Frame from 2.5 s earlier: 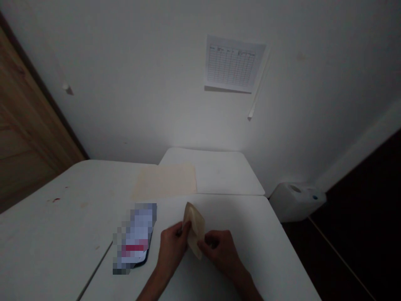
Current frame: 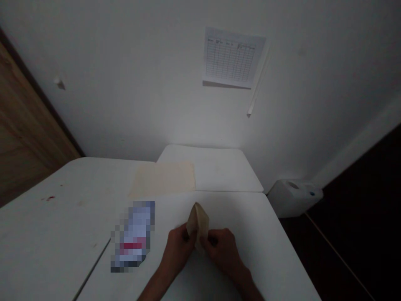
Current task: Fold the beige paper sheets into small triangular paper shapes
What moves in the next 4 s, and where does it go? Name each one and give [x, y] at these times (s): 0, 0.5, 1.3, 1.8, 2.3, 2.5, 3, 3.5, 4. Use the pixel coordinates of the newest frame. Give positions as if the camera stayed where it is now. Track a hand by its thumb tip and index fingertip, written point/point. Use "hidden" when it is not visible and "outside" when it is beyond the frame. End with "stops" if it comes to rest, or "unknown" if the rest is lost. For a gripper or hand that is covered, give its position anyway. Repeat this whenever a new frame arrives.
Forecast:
folded beige paper shape: [199, 226] [201, 231] [192, 221] [192, 218] [192, 218] [192, 218] [238, 195] [252, 193] [250, 194]
left hand: [198, 230]/[198, 236] [198, 228]/[196, 238] [187, 221]/[186, 233] [187, 221]/[186, 233] [186, 220]/[186, 236] [188, 219]/[187, 235] [188, 220]/[191, 224] stops
right hand: [203, 236]/[209, 250] [208, 227]/[211, 240] [199, 246]/[199, 246] [199, 241]/[197, 243] [200, 244]/[199, 250] [203, 243]/[201, 252] [246, 213]/[244, 213] [257, 207]/[257, 205] [249, 213]/[249, 211]

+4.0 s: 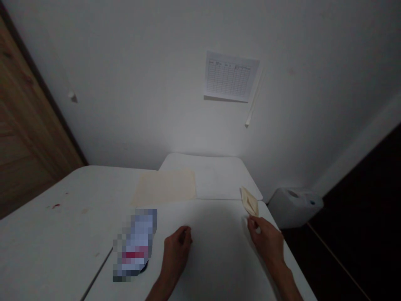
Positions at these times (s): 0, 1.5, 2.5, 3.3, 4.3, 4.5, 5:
beige paper sheet: [165, 186] [165, 186] [177, 191] [192, 207] [198, 214] [205, 220] [213, 226]
left hand: [191, 229]/[193, 232] [190, 191]/[187, 189] [197, 204]/[198, 205] [198, 234]/[204, 232] [209, 239]/[212, 238] [214, 252]/[218, 252] [196, 228]/[198, 225]
right hand: [250, 221]/[250, 219] [230, 231]/[226, 231] [230, 231]/[226, 231] [233, 229]/[230, 227] [237, 225]/[231, 222] [234, 225]/[229, 227] [236, 227]/[235, 227]

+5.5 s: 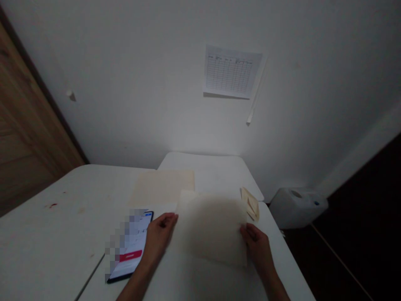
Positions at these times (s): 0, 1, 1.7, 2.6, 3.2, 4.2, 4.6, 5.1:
beige paper sheet: [211, 227] [210, 240] [210, 241] [212, 239] [213, 236] [212, 232] [205, 235] [203, 230]
left hand: [178, 215]/[177, 217] [178, 224]/[177, 223] [208, 256]/[216, 237] [180, 221]/[173, 213] [184, 221]/[182, 226] [186, 221]/[184, 224] [187, 222]/[185, 225] [182, 219]/[180, 224]
right hand: [241, 228]/[239, 228] [242, 233]/[242, 232] [240, 236]/[243, 228] [244, 230]/[246, 227] [245, 229]/[246, 232] [238, 226]/[235, 218] [225, 224]/[222, 209] [237, 216]/[225, 209]

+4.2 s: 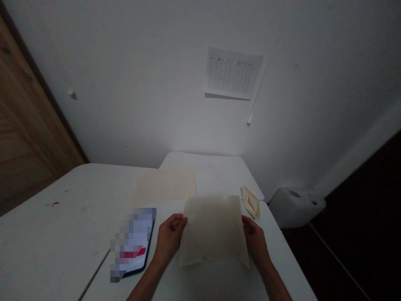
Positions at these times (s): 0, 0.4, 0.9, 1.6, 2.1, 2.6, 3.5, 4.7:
beige paper sheet: [214, 230] [207, 233] [206, 228] [211, 230] [211, 233] [202, 236] [200, 236] [213, 245]
left hand: [188, 219]/[186, 222] [190, 220]/[187, 223] [185, 217]/[182, 222] [208, 247]/[218, 236] [192, 236]/[191, 220] [189, 232]/[182, 219] [185, 228]/[179, 218] [199, 217]/[197, 221]
right hand: [239, 224]/[236, 217] [227, 222]/[223, 207] [239, 214]/[226, 208] [240, 229]/[241, 220] [241, 228]/[245, 226] [224, 244]/[217, 235] [212, 228]/[214, 217] [216, 225]/[216, 216]

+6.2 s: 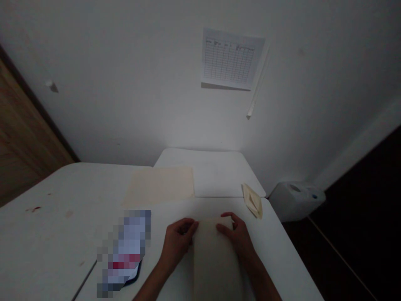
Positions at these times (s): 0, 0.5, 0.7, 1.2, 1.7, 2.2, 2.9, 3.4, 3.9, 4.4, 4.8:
beige paper sheet: [216, 258] [215, 258] [215, 259] [215, 259] [215, 258] [214, 258] [214, 258] [213, 258] [206, 260] stops
left hand: [199, 222]/[198, 227] [199, 222]/[198, 227] [199, 222]/[198, 227] [199, 222]/[198, 227] [198, 222]/[198, 227] [197, 222]/[196, 227] [196, 220]/[195, 225] [197, 221]/[195, 226] [189, 222]/[190, 224] stops
right hand: [218, 226]/[221, 217] [217, 226]/[221, 217] [217, 226]/[221, 217] [217, 226]/[222, 217] [218, 225]/[221, 217] [221, 222]/[220, 221] [227, 217]/[224, 220] [227, 217]/[225, 220] [224, 223]/[223, 223] stops

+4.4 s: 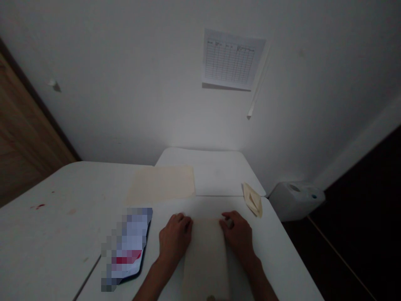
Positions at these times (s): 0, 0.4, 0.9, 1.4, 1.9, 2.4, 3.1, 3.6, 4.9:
beige paper sheet: [206, 258] [206, 257] [206, 253] [206, 253] [205, 253] [204, 244] stops
left hand: [189, 222]/[190, 224] [189, 221]/[190, 223] [189, 219]/[189, 222] [189, 219]/[191, 219] [188, 230]/[192, 219] [187, 225]/[192, 213] stops
right hand: [224, 221]/[222, 217] [222, 221]/[217, 220] [222, 222]/[217, 218] [223, 227]/[217, 223] [223, 234]/[218, 224] [222, 227]/[216, 220] [223, 232]/[218, 221] [224, 247]/[219, 222] [230, 268]/[220, 212]

